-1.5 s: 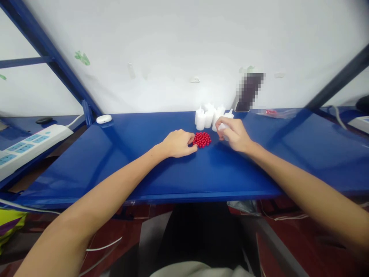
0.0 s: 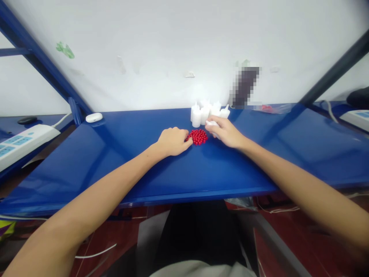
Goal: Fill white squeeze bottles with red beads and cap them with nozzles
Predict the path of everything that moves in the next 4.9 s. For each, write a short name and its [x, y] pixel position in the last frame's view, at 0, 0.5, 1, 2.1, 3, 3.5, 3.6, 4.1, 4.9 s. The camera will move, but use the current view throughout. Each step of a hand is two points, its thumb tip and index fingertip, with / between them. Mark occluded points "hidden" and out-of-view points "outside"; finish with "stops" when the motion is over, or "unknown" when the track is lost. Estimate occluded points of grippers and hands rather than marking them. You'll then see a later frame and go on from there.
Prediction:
stack of white nozzle caps: [213, 125] [211, 129] [210, 129] [195, 129] [198, 130] [197, 130] [197, 131] [197, 131] [199, 133]
left hand: [191, 138]/[183, 142] [191, 138]/[187, 137] [192, 137]/[187, 139] [187, 126]/[180, 133] [189, 132]/[183, 138] [195, 134]/[188, 139] [194, 129]/[186, 137] [169, 122]/[161, 130] [196, 131]/[187, 135]
right hand: [205, 127]/[207, 129] [204, 131]/[208, 136] [204, 132]/[205, 135] [187, 129]/[190, 132] [183, 128]/[191, 138] [186, 126]/[196, 138] [187, 123]/[197, 137] [187, 118]/[189, 131] [191, 117]/[199, 137]

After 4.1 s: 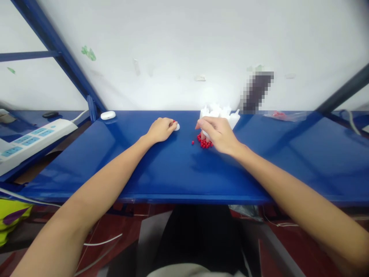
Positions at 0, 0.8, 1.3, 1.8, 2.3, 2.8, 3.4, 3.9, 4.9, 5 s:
white nozzle cap: hidden hidden hidden hidden hidden hidden [176, 116] [177, 124] stops
small red tip: hidden hidden hidden hidden hidden [198, 131] [171, 112] [173, 114] [177, 119] [177, 119]
left hand: [177, 122]/[169, 130] [205, 133]/[195, 137] [203, 132]/[196, 137] [203, 135]/[197, 139] [204, 139]/[199, 138] [200, 134]/[195, 136] [175, 112]/[169, 120] [186, 116]/[177, 120] [201, 132]/[198, 134] [200, 133]/[199, 135]
right hand: [197, 120]/[198, 133] [201, 119]/[207, 139] [198, 122]/[207, 141] [196, 126]/[202, 146] [197, 137]/[204, 147] [199, 131]/[201, 144] [207, 128]/[208, 136] [201, 129]/[201, 138] [197, 131]/[198, 132] [194, 133]/[199, 135]

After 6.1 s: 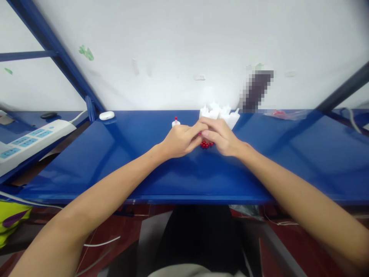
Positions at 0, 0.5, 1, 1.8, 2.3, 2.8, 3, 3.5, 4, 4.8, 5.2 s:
stack of white nozzle caps: hidden hidden [202, 130] [205, 125] [207, 122] hidden hidden hidden hidden hidden hidden
white nozzle cap: hidden [178, 111] [177, 119] stops
left hand: [200, 134]/[203, 134] [171, 104]/[172, 107] [174, 115]/[174, 116] [190, 131]/[188, 132] [195, 136]/[192, 139] [197, 131]/[203, 127] [196, 131]/[204, 128] [196, 129]/[200, 128] [196, 137]/[198, 137] [198, 137]/[201, 136] [182, 113]/[178, 119]
right hand: [199, 132]/[200, 136] [203, 125]/[200, 129] [199, 134]/[190, 131] [202, 128]/[198, 131] [198, 121]/[196, 121] [200, 133]/[196, 138] [198, 135]/[196, 138] [196, 127]/[196, 139] [195, 135]/[200, 143] [196, 132]/[199, 139] [205, 123]/[199, 126]

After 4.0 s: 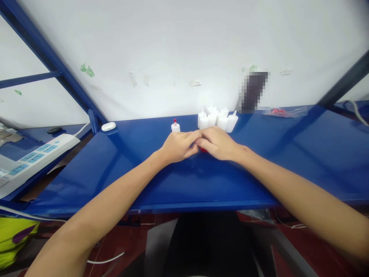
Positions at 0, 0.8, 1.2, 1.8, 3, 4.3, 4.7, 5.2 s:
white nozzle cap: hidden hidden [184, 126] [174, 116] [176, 123] stops
small red tip: hidden hidden hidden [169, 112] [175, 117] stops
left hand: [196, 142]/[198, 142] [197, 143]/[201, 142] [180, 120]/[177, 126] [172, 114]/[171, 115] [202, 150]/[203, 152] [207, 157]/[200, 154] [203, 150]/[194, 147] [204, 143]/[196, 138]
right hand: [195, 140]/[200, 147] [195, 138]/[199, 144] [203, 128]/[198, 132] [195, 129]/[195, 131] [201, 125]/[211, 135] [198, 127]/[203, 137] [198, 126]/[205, 136] [197, 133]/[208, 147]

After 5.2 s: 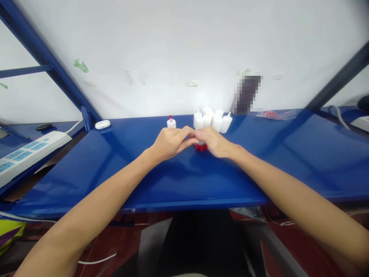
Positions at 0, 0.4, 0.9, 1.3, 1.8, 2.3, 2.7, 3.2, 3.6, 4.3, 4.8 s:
white nozzle cap: hidden hidden hidden hidden [165, 110] [172, 117] stops
stack of white nozzle caps: [217, 123] [217, 123] [217, 123] [217, 123] [217, 123] [214, 127] [214, 127] [214, 129] [211, 126] [206, 127] [208, 128]
right hand: [192, 132]/[203, 147] [190, 141]/[191, 149] [190, 141]/[197, 150] [203, 120]/[200, 113] [218, 117]/[219, 116] [214, 120]/[215, 120] [214, 120]/[215, 121] [215, 122]/[216, 126] [207, 126]/[205, 123] [204, 128]/[201, 126] [208, 129]/[206, 132]

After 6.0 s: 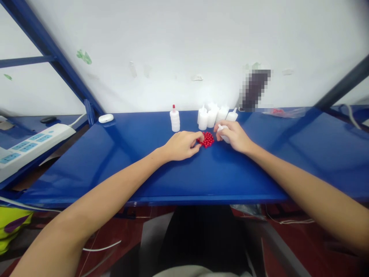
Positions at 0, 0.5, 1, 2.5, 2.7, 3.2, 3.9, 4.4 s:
stack of white nozzle caps: [224, 133] [221, 129] [219, 127] [215, 135] [217, 136] [219, 139] [222, 137] [224, 135]
small red tip: hidden hidden hidden [206, 134] [203, 132] [196, 128] [186, 122] [183, 124]
left hand: [198, 145]/[201, 145] [199, 146]/[199, 147] [199, 149]/[196, 149] [207, 136]/[209, 135] [209, 141]/[209, 141] [207, 145]/[213, 143] [189, 124]/[188, 125] [185, 129]/[184, 126]
right hand: [219, 132]/[216, 134] [215, 132]/[216, 134] [213, 129]/[211, 130] [207, 138]/[208, 139] [207, 138]/[209, 141] [207, 142]/[214, 145] [217, 131]/[219, 136] [219, 128]/[221, 135]

